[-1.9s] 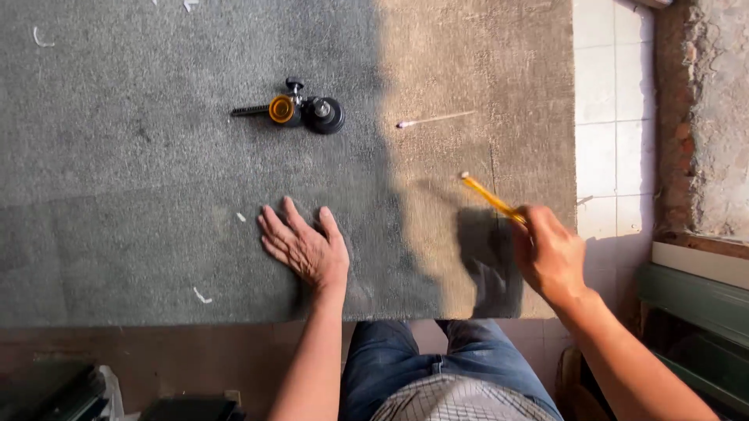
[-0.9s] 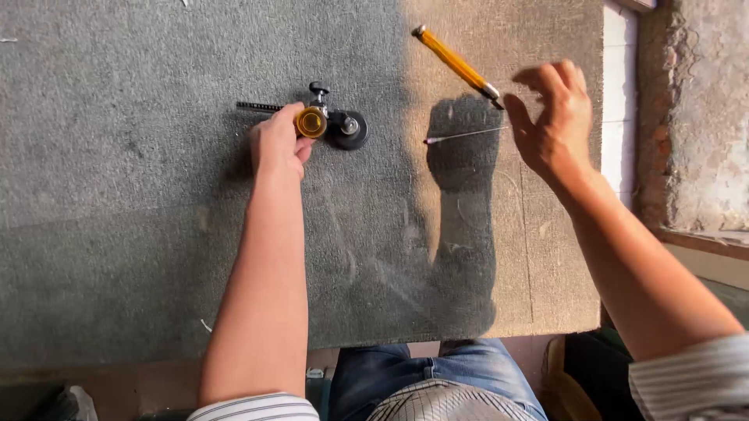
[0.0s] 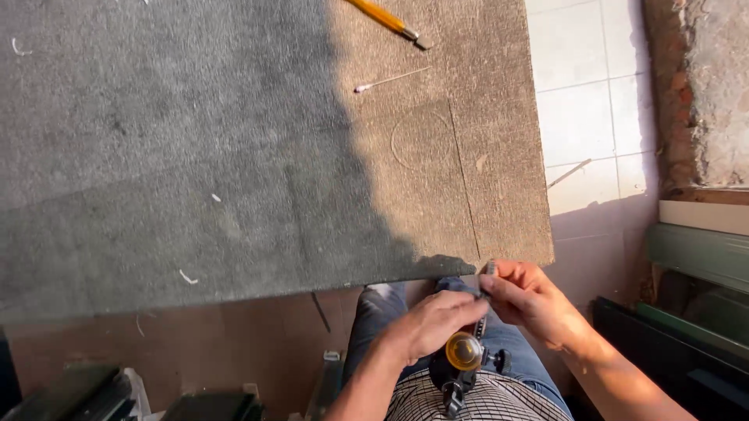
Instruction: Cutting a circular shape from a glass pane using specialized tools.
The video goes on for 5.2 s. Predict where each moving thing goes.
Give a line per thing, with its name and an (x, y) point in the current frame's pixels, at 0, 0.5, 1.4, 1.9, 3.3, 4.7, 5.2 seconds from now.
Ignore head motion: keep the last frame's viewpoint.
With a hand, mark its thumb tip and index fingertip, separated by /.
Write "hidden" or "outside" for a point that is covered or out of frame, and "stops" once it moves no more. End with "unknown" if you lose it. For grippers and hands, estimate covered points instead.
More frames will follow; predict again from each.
black circle glass cutter with orange knob: (463, 355) (469, 233) (470, 219) (471, 217) (463, 173) (472, 210) (471, 206)
left hand: (485, 305)/(476, 317) (452, 259)/(439, 208) (446, 235)/(426, 196) (447, 230)/(427, 198) (446, 205)/(417, 174) (446, 226)/(421, 193) (446, 224)/(423, 194)
right hand: (483, 278)/(499, 295) (529, 216)/(523, 224) (528, 205)/(521, 212) (529, 203)/(524, 208) (503, 132)/(509, 146) (523, 193)/(524, 205) (524, 183)/(524, 194)

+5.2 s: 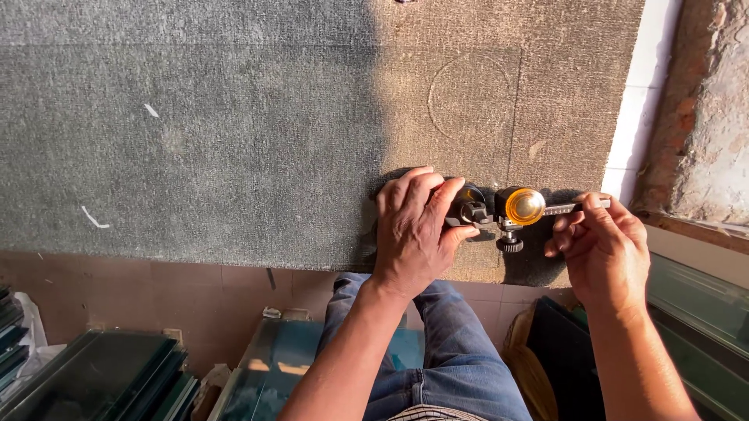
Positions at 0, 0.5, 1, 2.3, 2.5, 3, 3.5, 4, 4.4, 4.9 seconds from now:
black circle glass cutter with orange knob: (515, 210) (511, 246) (508, 249) (505, 244) (506, 245) (499, 204) (507, 228) (506, 229) (485, 208) (480, 206)
left hand: (481, 228)/(461, 181) (477, 259)/(465, 213) (475, 263)/(460, 211) (477, 263)/(467, 218) (469, 262)/(463, 220) (467, 230)/(451, 187) (463, 251)/(461, 201) (478, 257)/(465, 201) (468, 252)/(457, 206) (465, 249)/(448, 209)
right hand: (588, 195)/(582, 208) (597, 216)/(583, 226) (584, 229)/(571, 239) (586, 229)/(575, 238) (585, 229)/(575, 238) (582, 208)/(574, 219) (584, 215)/(574, 223) (584, 215)/(573, 225) (530, 113)/(540, 140) (505, 110)/(519, 139)

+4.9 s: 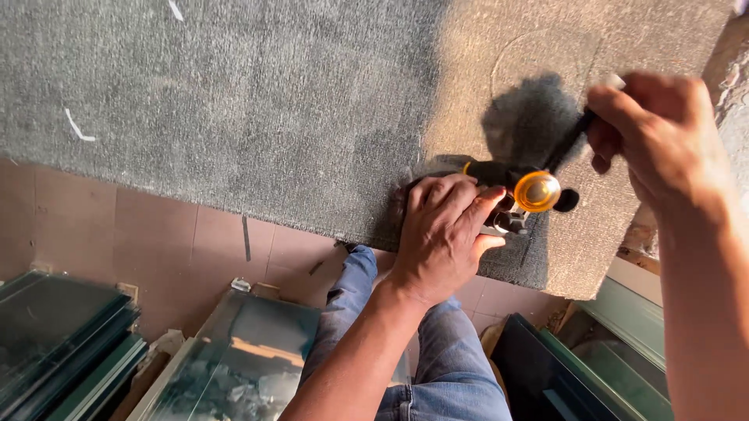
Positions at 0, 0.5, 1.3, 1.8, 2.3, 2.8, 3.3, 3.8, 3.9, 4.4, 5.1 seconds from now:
black circle glass cutter with orange knob: (530, 196) (543, 246) (528, 237) (547, 240) stops
long cotton swab: outside outside outside outside outside (695, 344) (653, 341) (616, 339) (609, 338) (530, 186) (499, 246)
left hand: (503, 240)/(500, 192) (497, 242)/(507, 191) (506, 237)/(507, 191) (473, 236)/(461, 161) (367, 84)/(296, 26) (371, 93)/(297, 41) (366, 94)/(308, 49) (363, 90)/(295, 33) (358, 89)/(290, 34) (349, 88)/(279, 31) (351, 85)/(280, 26)
right hand: (586, 95)/(593, 129) (599, 266)/(598, 274) (509, 218)/(529, 221) (550, 180)/(541, 168) outside (654, 335)/(646, 332) (495, 276)/(489, 279) (543, 314)/(532, 316) (597, 340)/(588, 340) (564, 185)/(555, 177) (556, 334)/(545, 323)

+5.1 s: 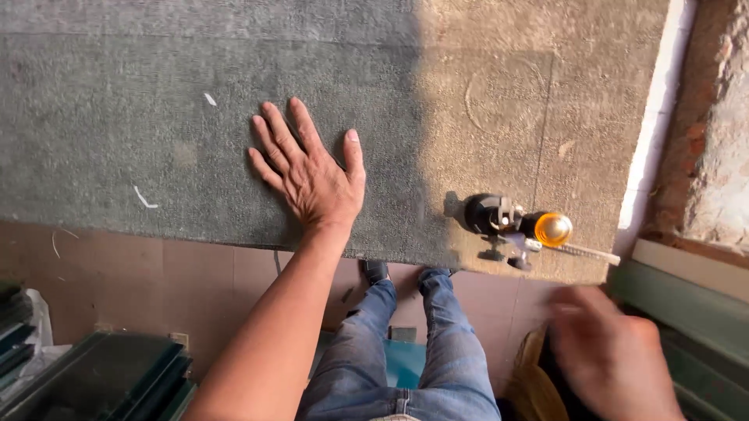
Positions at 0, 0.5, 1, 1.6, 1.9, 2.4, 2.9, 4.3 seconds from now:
black circle glass cutter with orange knob: (538, 229) (538, 229) (538, 229) (538, 229) (538, 229) (538, 229) (536, 229) (519, 183)
long cotton swab: (497, 243) (489, 276) (549, 206) (634, 107) outside outside stops
right hand: (563, 312)/(552, 304) (486, 294)/(484, 306) (581, 315)/(572, 299) (630, 152)/(631, 143) outside (619, 107)/(626, 118) (613, 261)/(606, 253) (539, 91)/(549, 114)

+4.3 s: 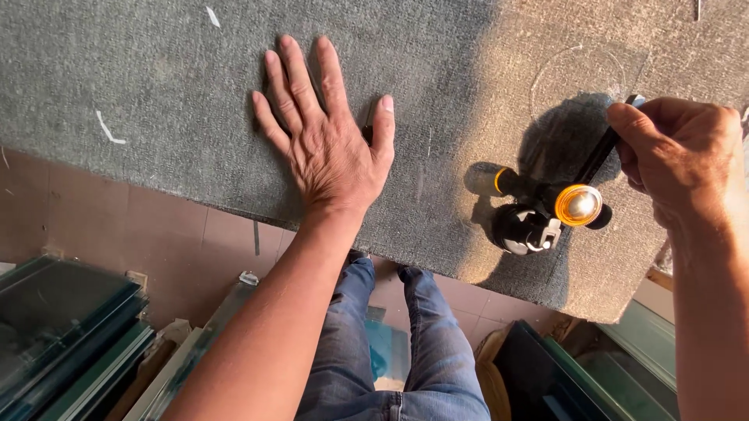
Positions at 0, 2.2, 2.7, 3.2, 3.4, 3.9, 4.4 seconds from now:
black circle glass cutter with orange knob: (566, 208) (456, 287) (507, 291) (503, 305) (506, 300) (514, 295) (514, 296)
right hand: (615, 104)/(620, 134) (466, 277)/(492, 263) (453, 290)/(478, 253) (447, 304)/(471, 281) (454, 300)/(472, 270) (456, 298)/(469, 265) (456, 304)/(473, 268)

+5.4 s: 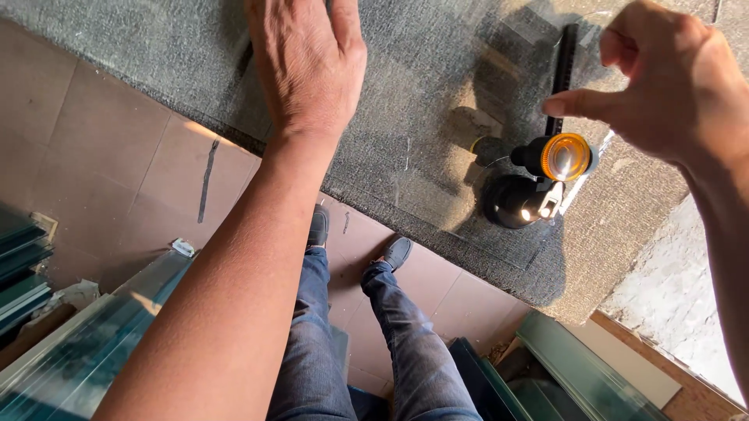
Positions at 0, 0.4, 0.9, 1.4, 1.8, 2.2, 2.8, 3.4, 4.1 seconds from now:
black circle glass cutter with orange knob: (554, 161) (580, 184) (553, 247) (491, 237) (489, 223) (490, 207) (502, 199) (482, 203) outside
right hand: (544, 109)/(615, 70) (603, 155)/(653, 125) (558, 279)/(565, 289) (455, 248)/(425, 284) (451, 225)/(415, 264) (456, 200)/(417, 244) (550, 213)/(577, 169) (519, 216)/(556, 190) outside

